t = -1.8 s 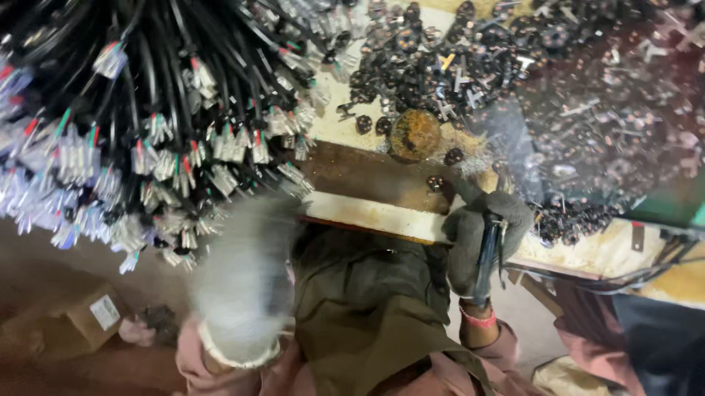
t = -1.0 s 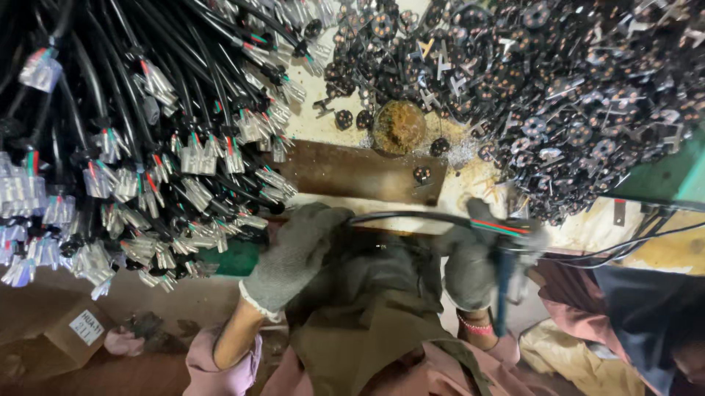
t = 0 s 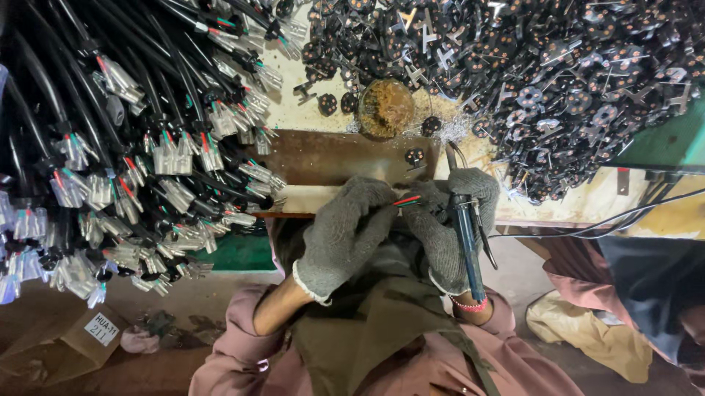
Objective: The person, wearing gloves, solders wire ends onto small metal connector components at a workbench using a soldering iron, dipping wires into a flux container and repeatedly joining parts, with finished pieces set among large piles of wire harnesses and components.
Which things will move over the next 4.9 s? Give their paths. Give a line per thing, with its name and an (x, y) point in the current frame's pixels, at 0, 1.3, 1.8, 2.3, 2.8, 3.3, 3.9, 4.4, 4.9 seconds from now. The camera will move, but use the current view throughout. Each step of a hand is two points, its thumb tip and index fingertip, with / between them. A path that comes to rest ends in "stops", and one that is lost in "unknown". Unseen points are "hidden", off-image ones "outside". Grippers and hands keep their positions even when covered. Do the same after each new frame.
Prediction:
blue-handled soldering iron: (463, 218) (449, 226) (472, 225) (441, 218) (434, 223) (447, 202) (428, 214) (438, 237) (429, 239)
black cable with red and green wires: (397, 204) (395, 202) (401, 220) (384, 190) (367, 156) (370, 166) (379, 173) (383, 176) hidden
small round black connector: (414, 157) (414, 157) (414, 157) (416, 157) (417, 156) (412, 160) (388, 167) stops
left hand: (388, 212)/(389, 200) (385, 216)/(385, 204) (396, 219)/(396, 208) (379, 139)/(367, 137) (361, 161)/(354, 161) (364, 172)/(356, 170) (381, 180)/(371, 183) (378, 183)/(375, 177) (385, 192)/(380, 182)
right hand: (407, 213)/(434, 188) (407, 218)/(431, 192) (417, 214)/(456, 197) (406, 176)/(416, 175) (409, 194)/(419, 190) (417, 176)/(439, 164) (397, 200)/(416, 173) (409, 222)/(425, 202) (401, 223)/(411, 211)

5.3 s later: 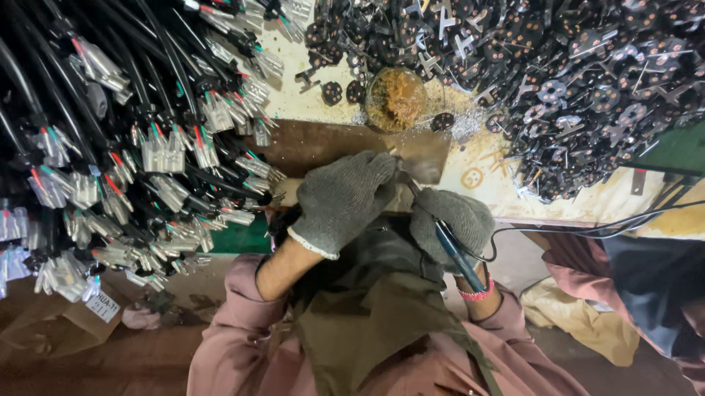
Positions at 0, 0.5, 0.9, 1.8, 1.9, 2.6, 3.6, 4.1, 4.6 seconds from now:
blue-handled soldering iron: (441, 230) (444, 231) (437, 233) (442, 227) (439, 230) (437, 232) (482, 256) (449, 216) (457, 218)
small round black connector: (395, 163) (397, 161) (396, 162) (395, 160) (395, 162) (395, 163) (399, 169) (402, 166) (409, 174)
left hand: (388, 178)/(391, 166) (389, 176)/(388, 168) (391, 187)/(388, 172) (391, 187)/(390, 172) (390, 190)/(387, 176) (389, 188)/(386, 175) (393, 180)/(388, 175) (403, 189)/(391, 175) (401, 189)/(390, 176)
right hand: (414, 213)/(425, 200) (415, 216)/(423, 202) (410, 225)/(421, 206) (415, 217)/(426, 204) (415, 218)/(425, 203) (408, 223)/(421, 207) (454, 200)/(450, 197) (415, 177)/(428, 189) (427, 204)/(442, 181)

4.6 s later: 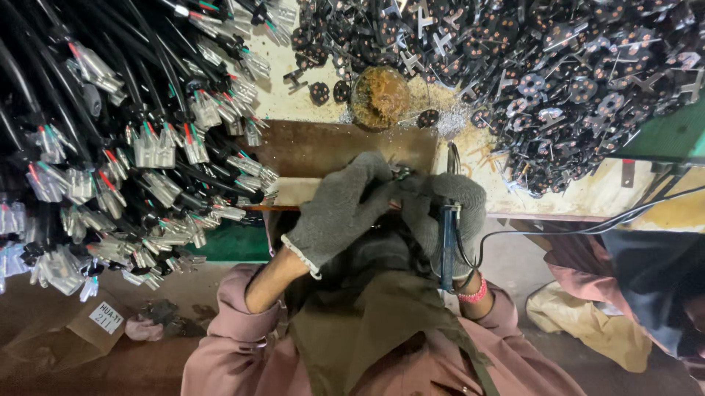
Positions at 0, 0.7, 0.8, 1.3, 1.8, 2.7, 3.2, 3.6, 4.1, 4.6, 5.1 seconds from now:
blue-handled soldering iron: (451, 217) (451, 223) (452, 233) (461, 202) (439, 210) (427, 211) (432, 202) (428, 200) (439, 202) (424, 235) (430, 233)
black cable with red and green wires: (393, 200) (392, 194) (392, 191) (400, 187) (394, 174) (370, 182) (385, 178) (387, 170) stops
small round black connector: (400, 173) (394, 171) (393, 174) (393, 167) (386, 161) (360, 159) (385, 167) stops
left hand: (393, 189)/(381, 175) (384, 210)/(394, 189) (385, 208)/(389, 196) (393, 195)/(397, 191) (385, 187)/(391, 184) (361, 185)/(363, 173) (371, 185)/(376, 174) (375, 181)/(374, 164) (378, 183)/(376, 168) (385, 180)/(381, 170) (385, 180)/(383, 169)
right hand: (421, 204)/(435, 180) (407, 208)/(414, 196) (410, 210)/(415, 200) (410, 189)/(450, 172) (403, 188)/(440, 189) (391, 183)/(419, 172) (395, 180)/(402, 161) (386, 183)/(405, 161) (397, 196)/(415, 173) (399, 229)/(409, 209) (406, 217)/(414, 206)

